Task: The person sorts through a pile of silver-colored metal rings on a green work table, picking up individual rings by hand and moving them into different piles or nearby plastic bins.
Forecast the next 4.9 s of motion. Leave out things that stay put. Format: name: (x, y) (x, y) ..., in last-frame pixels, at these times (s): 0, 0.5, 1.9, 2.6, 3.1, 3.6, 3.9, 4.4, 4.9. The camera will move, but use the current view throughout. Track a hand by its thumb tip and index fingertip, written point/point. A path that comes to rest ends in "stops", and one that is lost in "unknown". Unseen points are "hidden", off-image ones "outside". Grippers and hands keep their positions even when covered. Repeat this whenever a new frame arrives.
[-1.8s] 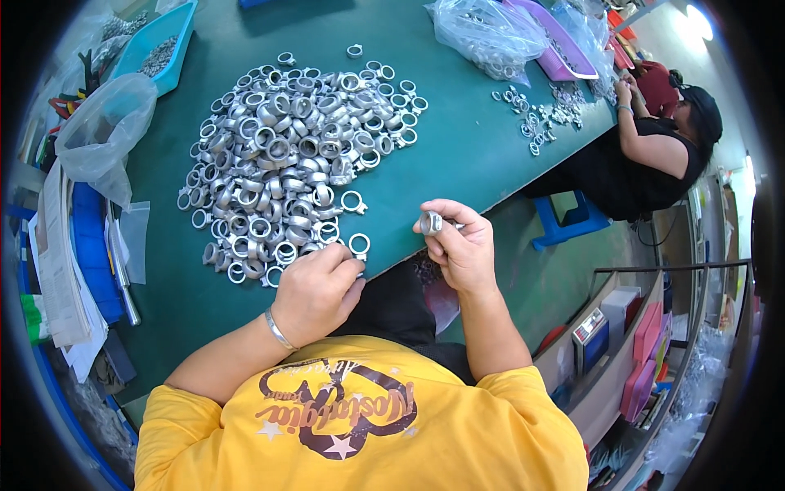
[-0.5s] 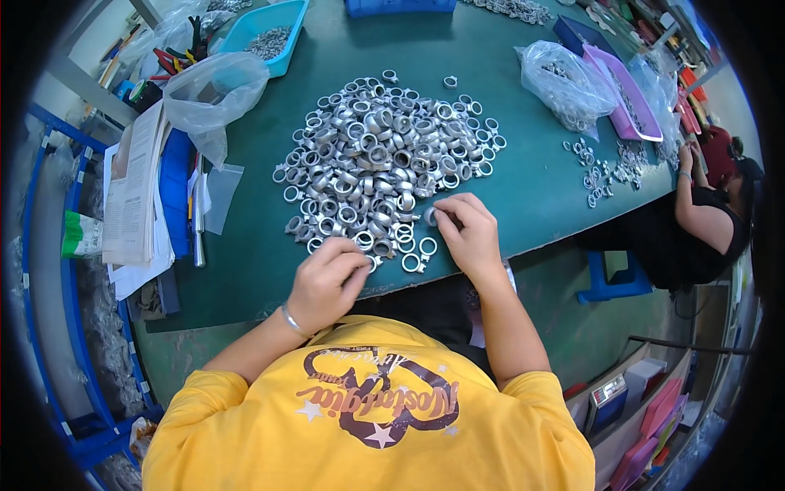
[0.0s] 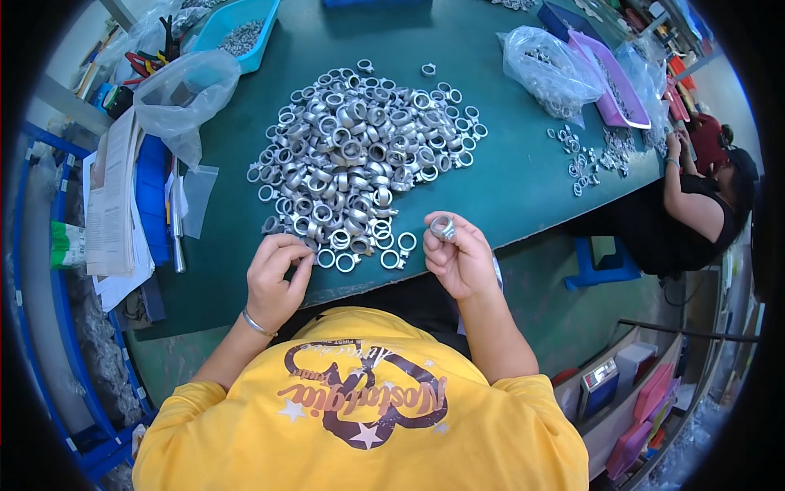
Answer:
silver metal ring: hidden hidden hidden (386, 237) (389, 241) (384, 252) (414, 229) (553, 105) hidden
left hand: (309, 258)/(306, 253) (324, 256)/(322, 250) (385, 274)/(386, 266) (381, 247)/(385, 222) (382, 253)/(382, 231) (375, 255)/(374, 241) (371, 254)/(364, 240) (348, 248)/(344, 243) (337, 246)/(334, 240)
right hand: (443, 227)/(430, 216) (443, 227)/(430, 223) (425, 230)/(423, 221) (397, 249)/(394, 226) (394, 255)/(394, 231) (385, 263)/(388, 239) (418, 227)/(412, 220) (559, 86)/(551, 81) (386, 221)/(393, 213)

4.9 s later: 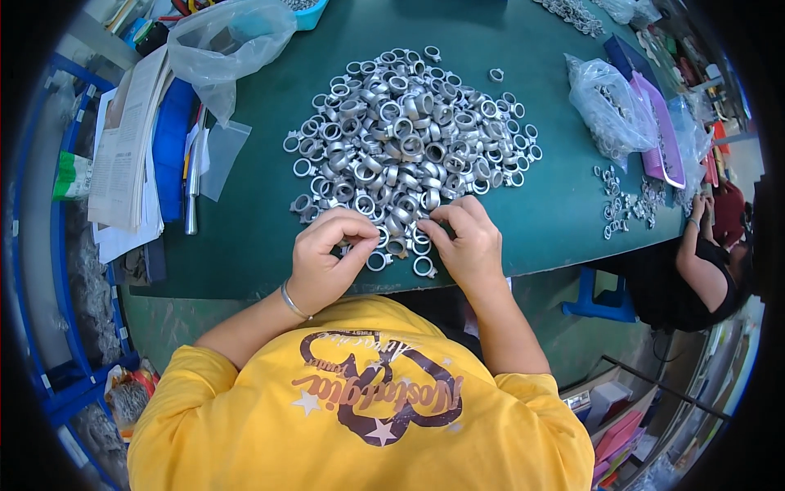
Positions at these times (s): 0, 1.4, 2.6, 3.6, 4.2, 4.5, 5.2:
silver metal ring: (422, 231) (475, 246) hidden hidden hidden hidden hidden
silver metal ring: hidden hidden hidden (450, 193) (474, 239) (477, 319) hidden
right hand: (426, 222)/(435, 216) (480, 237)/(472, 228) (448, 228)/(457, 227) (452, 201)/(455, 192) (469, 238)/(473, 222) (481, 311)/(477, 304) (460, 211)/(459, 200)

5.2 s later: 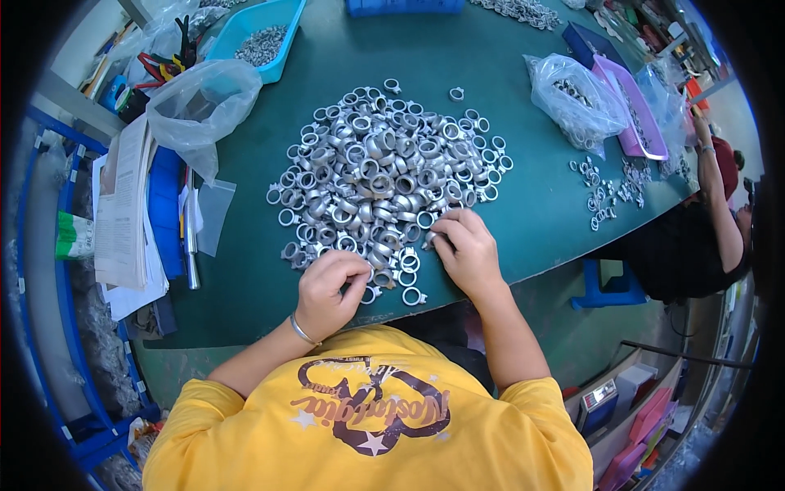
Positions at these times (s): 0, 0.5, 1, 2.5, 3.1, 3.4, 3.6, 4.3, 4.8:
silver metal ring: (430, 238) (455, 257) (457, 260) hidden hidden hidden hidden hidden hidden
silver metal ring: hidden (453, 208) (453, 208) (461, 242) hidden hidden hidden hidden hidden
silver metal ring: hidden hidden hidden (468, 197) (468, 200) (461, 228) (460, 239) (457, 245) (447, 243)
right hand: (439, 236)/(435, 225) (450, 252)/(447, 250) (454, 253)/(453, 247) (462, 238)/(452, 224) (466, 206)/(472, 197) (458, 234)/(469, 231) (479, 229)/(478, 221) (463, 255)/(471, 242) (444, 248)/(444, 251)

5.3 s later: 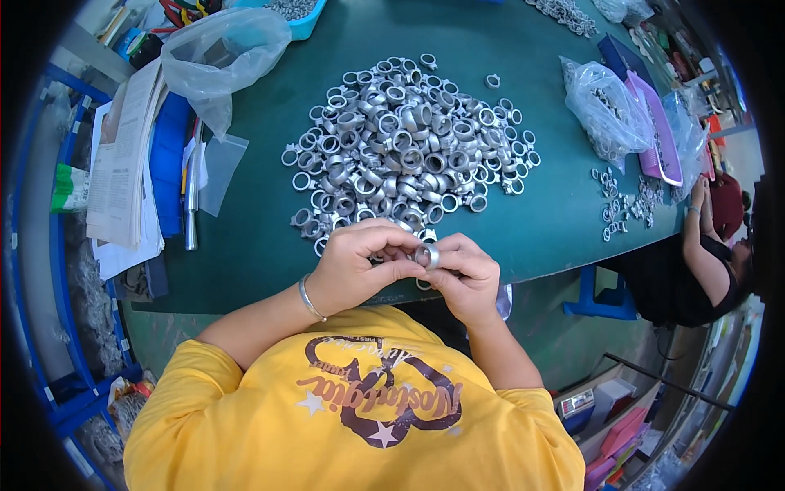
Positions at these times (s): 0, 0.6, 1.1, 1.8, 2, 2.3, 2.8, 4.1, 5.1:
silver metal ring: (426, 257) (427, 264) (455, 262) hidden hidden hidden hidden hidden hidden
silver metal ring: (478, 204) (478, 204) (478, 204) (492, 206) (482, 208) (494, 233) (501, 247) hidden hidden
left hand: (416, 271)/(418, 243) (414, 271)/(417, 256) (371, 230)/(368, 229) stops
right hand: (421, 275)/(423, 258) (425, 276)/(428, 254) (449, 254)/(433, 248) (487, 206)/(490, 203) (488, 206)/(492, 198) (500, 225)/(504, 214) (495, 245)/(487, 237) (474, 198)/(479, 185) (487, 200)/(483, 192)

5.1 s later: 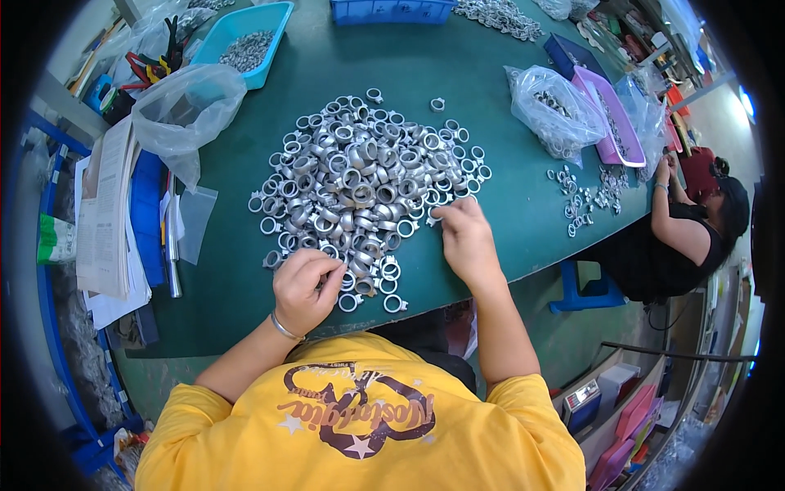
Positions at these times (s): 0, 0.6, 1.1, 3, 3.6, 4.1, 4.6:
silver metal ring: (435, 215) (440, 249) (453, 245) hidden hidden hidden hidden
silver metal ring: hidden hidden hidden (471, 213) (471, 213) (471, 213) (456, 245)
right hand: (443, 220)/(439, 213) (446, 258)/(443, 249) (454, 228)/(450, 220) (451, 250)/(443, 235) (437, 265)/(440, 250) (488, 228)/(484, 219) (451, 260)/(456, 251)

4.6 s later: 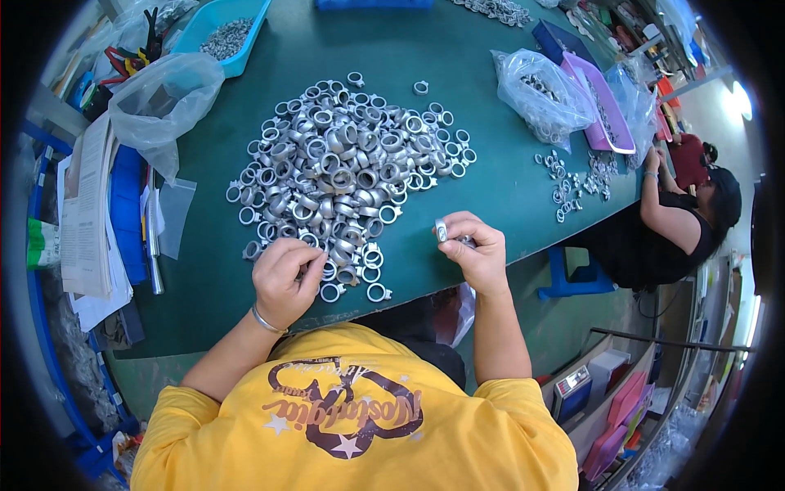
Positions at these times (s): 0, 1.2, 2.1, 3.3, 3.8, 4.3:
silver metal ring: (388, 215) (388, 215) (406, 276) hidden hidden hidden
silver metal ring: hidden hidden (377, 243) (380, 244) (394, 262) (382, 277)
silver metal ring: hidden hidden hidden (359, 263) (351, 274) (356, 280)
left hand: (319, 254)/(316, 253) (323, 254)/(319, 254) (323, 254)/(319, 254) (356, 274)/(356, 265) (343, 290)/(337, 262) (343, 290)/(347, 269)
right hand: (437, 247)/(442, 238) (415, 250)/(424, 243) (408, 294)/(421, 283) (388, 254)/(393, 240) (396, 252)/(386, 242) (383, 266)/(372, 263)

